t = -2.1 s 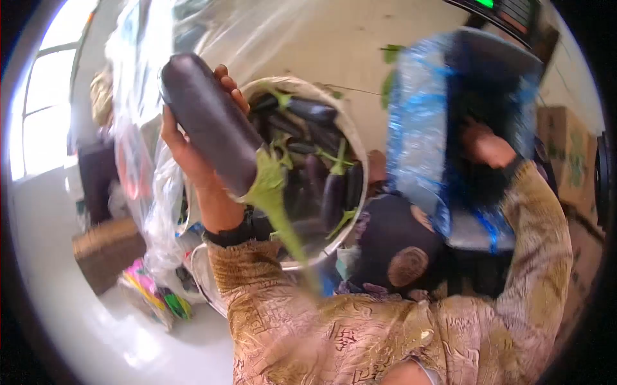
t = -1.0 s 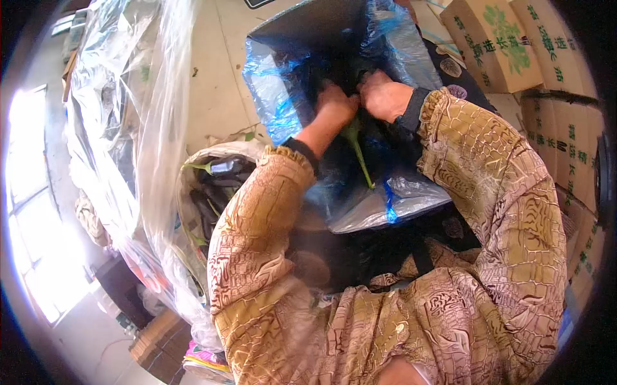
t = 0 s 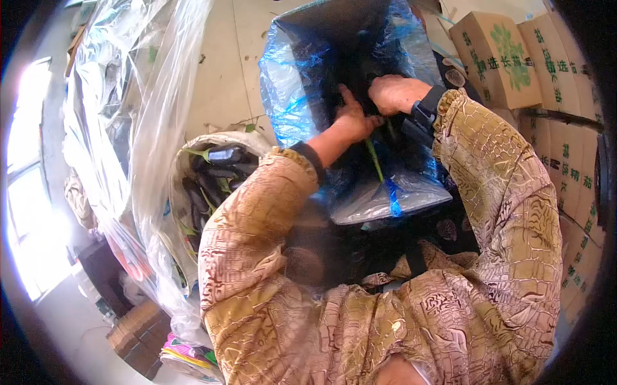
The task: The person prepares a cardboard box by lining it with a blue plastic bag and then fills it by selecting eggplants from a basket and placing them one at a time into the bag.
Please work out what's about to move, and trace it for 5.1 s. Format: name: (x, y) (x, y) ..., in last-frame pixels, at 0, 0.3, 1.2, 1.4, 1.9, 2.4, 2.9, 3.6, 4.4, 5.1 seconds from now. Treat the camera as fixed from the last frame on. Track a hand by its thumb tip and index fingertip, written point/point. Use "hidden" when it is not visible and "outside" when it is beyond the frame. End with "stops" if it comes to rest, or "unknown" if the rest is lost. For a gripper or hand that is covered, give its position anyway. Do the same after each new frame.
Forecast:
cardboard box lined with blue plastic bag: (355, 111) (355, 111) (355, 111) (355, 111) (357, 113) (356, 103) (363, 106) (369, 107) (381, 113) (378, 116)
dark eggplant with long stem: (361, 108) (352, 104) (298, 111) (298, 111) hidden hidden hidden hidden hidden hidden
left hand: (374, 122)/(338, 82) (358, 151)/(360, 131) (361, 161)/(362, 153) (364, 137)/(361, 134) (385, 60)/(381, 47) (384, 56)/(380, 42) (400, 68)/(394, 61) (404, 79)/(400, 70) (414, 79)/(412, 72) (413, 83)/(410, 73)
right hand: (383, 106)/(384, 104) (376, 122)/(392, 116) (392, 151)/(393, 150) (376, 140)/(372, 134) (397, 139)/(392, 134) (405, 56)/(422, 37) (413, 58)/(424, 38) (423, 74)/(439, 66) (380, 108)/(371, 105) (375, 117)/(368, 115)

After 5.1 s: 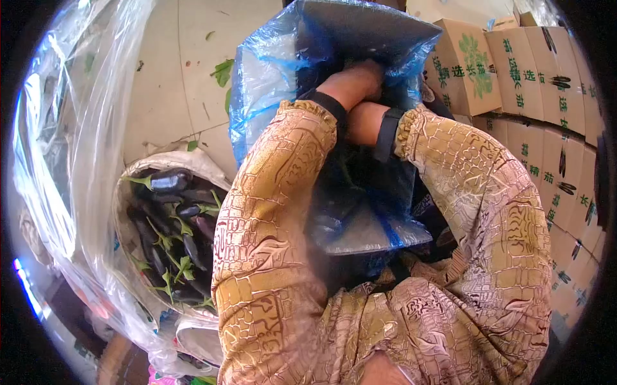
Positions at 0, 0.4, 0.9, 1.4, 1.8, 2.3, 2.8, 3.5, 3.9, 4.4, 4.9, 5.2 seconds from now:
cardboard box lined with blue plastic bag: (337, 130) (343, 141) (331, 136) (332, 129) (327, 140) stops
glossy dark eggplant: hidden hidden (132, 260) (130, 235) (135, 223) (98, 265) (353, 250) hidden hidden hidden (309, 135) (309, 135)
thick dark eggplant: hidden hidden (148, 219) (148, 219) (148, 219) (148, 219) (148, 219) (148, 219) (146, 209) (137, 219) (95, 281) (71, 288)
left hand: (377, 93)/(373, 82) (364, 57)/(366, 38) (266, 188)/(272, 170) (143, 225)/(137, 230) (150, 224)/(139, 232) (105, 256)/(128, 211) (178, 163)/(188, 125) (147, 232)/(143, 231) (158, 210)/(145, 216) (149, 217)/(132, 225) (110, 264)/(82, 275) unknown
right hand: (336, 133)/(327, 129) (333, 114)/(339, 113) (338, 160)/(334, 152) (344, 164)/(337, 155) (346, 149)/(350, 124) (230, 266)/(211, 197) (353, 151)/(338, 142) (309, 134)/(301, 103) (317, 141)/(305, 109) (324, 140)/(313, 109) (332, 132)/(331, 108) (419, 166)/(385, 123)

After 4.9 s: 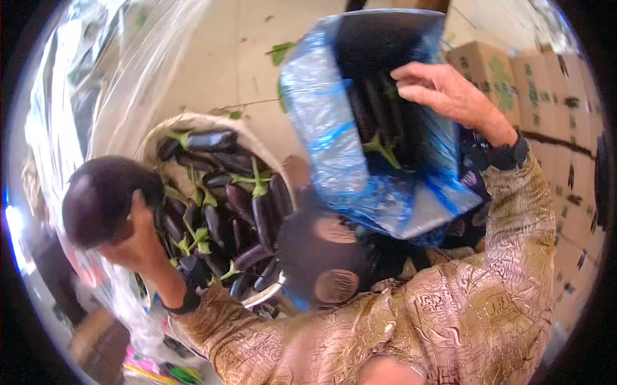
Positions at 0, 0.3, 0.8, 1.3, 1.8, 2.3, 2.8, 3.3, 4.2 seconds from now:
cardboard box lined with blue plastic bag: (378, 123) (378, 123) (378, 123) (378, 123) (374, 118) (370, 116) (369, 114) (367, 114) (360, 116)
thick dark eggplant: (111, 200) (176, 55) (461, 98) (468, 48) (415, 126) (409, 124) (407, 124) (404, 105) (391, 86)
right hand: (405, 91)/(400, 79) (477, 101)/(449, 82) (499, 120)/(456, 135) (477, 130)/(461, 125) (467, 137)/(460, 130) (454, 139)/(455, 123) (453, 136)/(453, 121) (459, 127)/(461, 110) (449, 135)/(452, 113)

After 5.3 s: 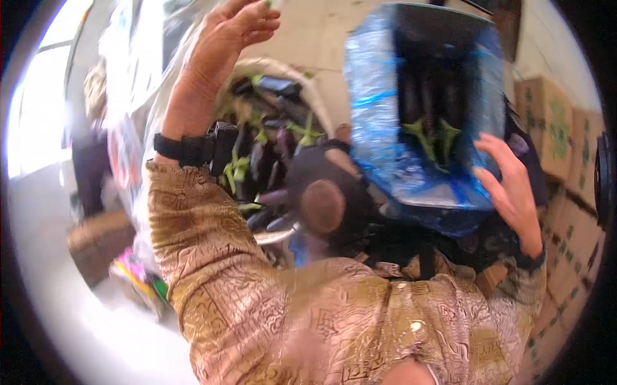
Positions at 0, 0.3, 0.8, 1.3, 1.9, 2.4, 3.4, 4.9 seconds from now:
cardboard box lined with blue plastic bag: (429, 116) (413, 114) (409, 114) (398, 111) (410, 106) (417, 105) (428, 107) (428, 107)
plump dark eggplant: hidden (303, 171) (303, 171) (302, 167) (260, 140) stops
long reddish-purple eggplant: (274, 197) (274, 197) (274, 197) (274, 197) (274, 197) (274, 194) (482, 159) (469, 126)
left hand: (258, 4)/outside (200, 167)/(201, 162) (261, 185)/(256, 180) (303, 182)/(288, 170) (256, 148)/(259, 144) (274, 204)/(273, 184) (301, 120)/(297, 93) (283, 147)/(282, 132)
right hand: (481, 172)/(483, 145) (441, 217)/(426, 177) (429, 194)/(419, 180) (415, 213)/(402, 182) (406, 175)/(407, 157) (416, 179)/(409, 161) (489, 142)/(467, 131) (455, 129)/(466, 97)

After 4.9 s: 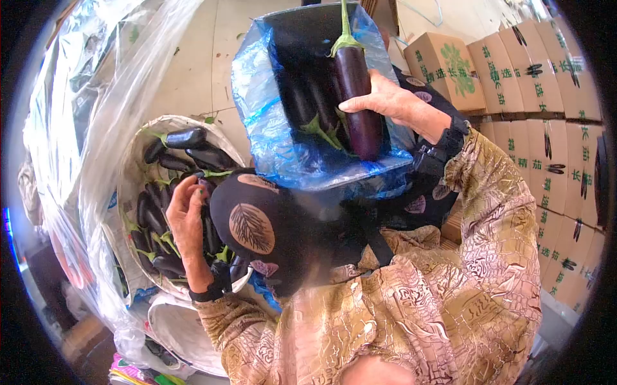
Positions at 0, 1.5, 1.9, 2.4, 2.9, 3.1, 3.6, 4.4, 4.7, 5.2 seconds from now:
plump dark eggplant: (184, 196) (184, 196) (184, 196) (184, 196) (184, 196) (179, 191) (158, 180) stops
long reddish-purple eggplant: (358, 101) (336, 117) (328, 114) (321, 108) stops
purple eggplant: (209, 198) (209, 198) (209, 198) (209, 198) (209, 198) (202, 186) (164, 161) (164, 161) (164, 161) hidden
shiny dark eggplant: (185, 220) (185, 220) (185, 220) (185, 220) (185, 220) (185, 220) (185, 220) (181, 221) (204, 198) (157, 163)
left hand: (198, 190)/(194, 177) (327, 57)/(328, 55) (332, 58)/(330, 57) (152, 164)/(153, 157) (221, 207)/(202, 206) (216, 195)/(196, 196) (193, 229)/(189, 225) (198, 216)/(175, 207) (191, 205)/(192, 202) (192, 249)/(192, 245)
right hand: (345, 109)/(348, 79) (312, 119)/(338, 98) (323, 124)/(345, 109) (325, 119)/(339, 113) (317, 165)/(311, 148) (319, 168)/(314, 151) (321, 153)/(320, 140) (332, 161)/(324, 147) (317, 159)/(311, 147) (322, 156)/(318, 142)

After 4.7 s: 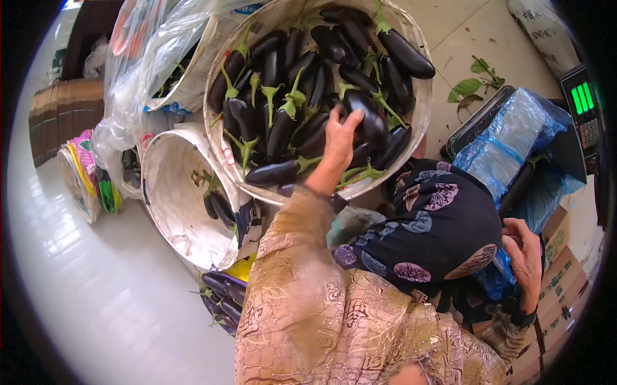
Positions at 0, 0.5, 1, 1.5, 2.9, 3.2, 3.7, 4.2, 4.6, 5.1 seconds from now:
shiny dark eggplant: (366, 116) (357, 34) (357, 34) (371, 27) (498, 195) (508, 198) stops
slender dark eggplant with long stem: (272, 173) (272, 173) (272, 173) hidden hidden hidden (278, 171) (275, 173) (287, 152) (353, 86)
left hand: (360, 112)/(348, 103) (293, 135)/(294, 131) (337, 109)/(333, 98) (372, 40)/(365, 8) (433, 141)/(433, 126) (373, 133)/(370, 119) (279, 178)/(283, 160) (301, 170)/(304, 152) (248, 131)/(254, 112) (324, 84)/(313, 74)
right hand: (507, 238)/(508, 223) (509, 239)/(510, 224) (509, 243)/(513, 227) (535, 248)/(536, 237) (509, 185)/(525, 173) (534, 203)/(536, 188) (511, 265)/(518, 237) (499, 266)/(507, 237) (512, 254)/(516, 226) (525, 241)/(524, 216)

